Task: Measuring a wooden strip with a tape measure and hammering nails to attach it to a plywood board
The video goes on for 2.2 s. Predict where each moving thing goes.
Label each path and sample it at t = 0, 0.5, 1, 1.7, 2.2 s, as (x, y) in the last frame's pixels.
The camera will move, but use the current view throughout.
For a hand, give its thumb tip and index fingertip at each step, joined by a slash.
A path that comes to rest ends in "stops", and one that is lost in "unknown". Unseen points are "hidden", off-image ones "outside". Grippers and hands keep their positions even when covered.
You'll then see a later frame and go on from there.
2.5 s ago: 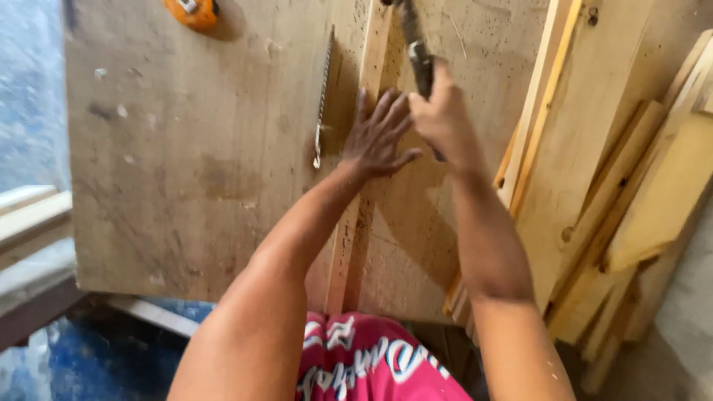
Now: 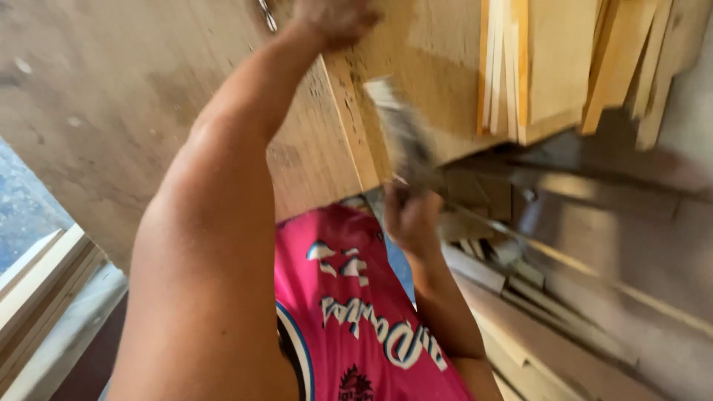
claw hammer with dark handle: (403, 145) (409, 123) (370, 119) (435, 157) (438, 196)
left hand: (374, 18)/(364, 27) (390, 19)/outside (386, 11)/outside (380, 12)/outside unknown
right hand: (391, 187)/(397, 170) (395, 174)/(415, 146) (370, 164)/(384, 138) (404, 189)/(413, 182) (413, 210)/(428, 203)

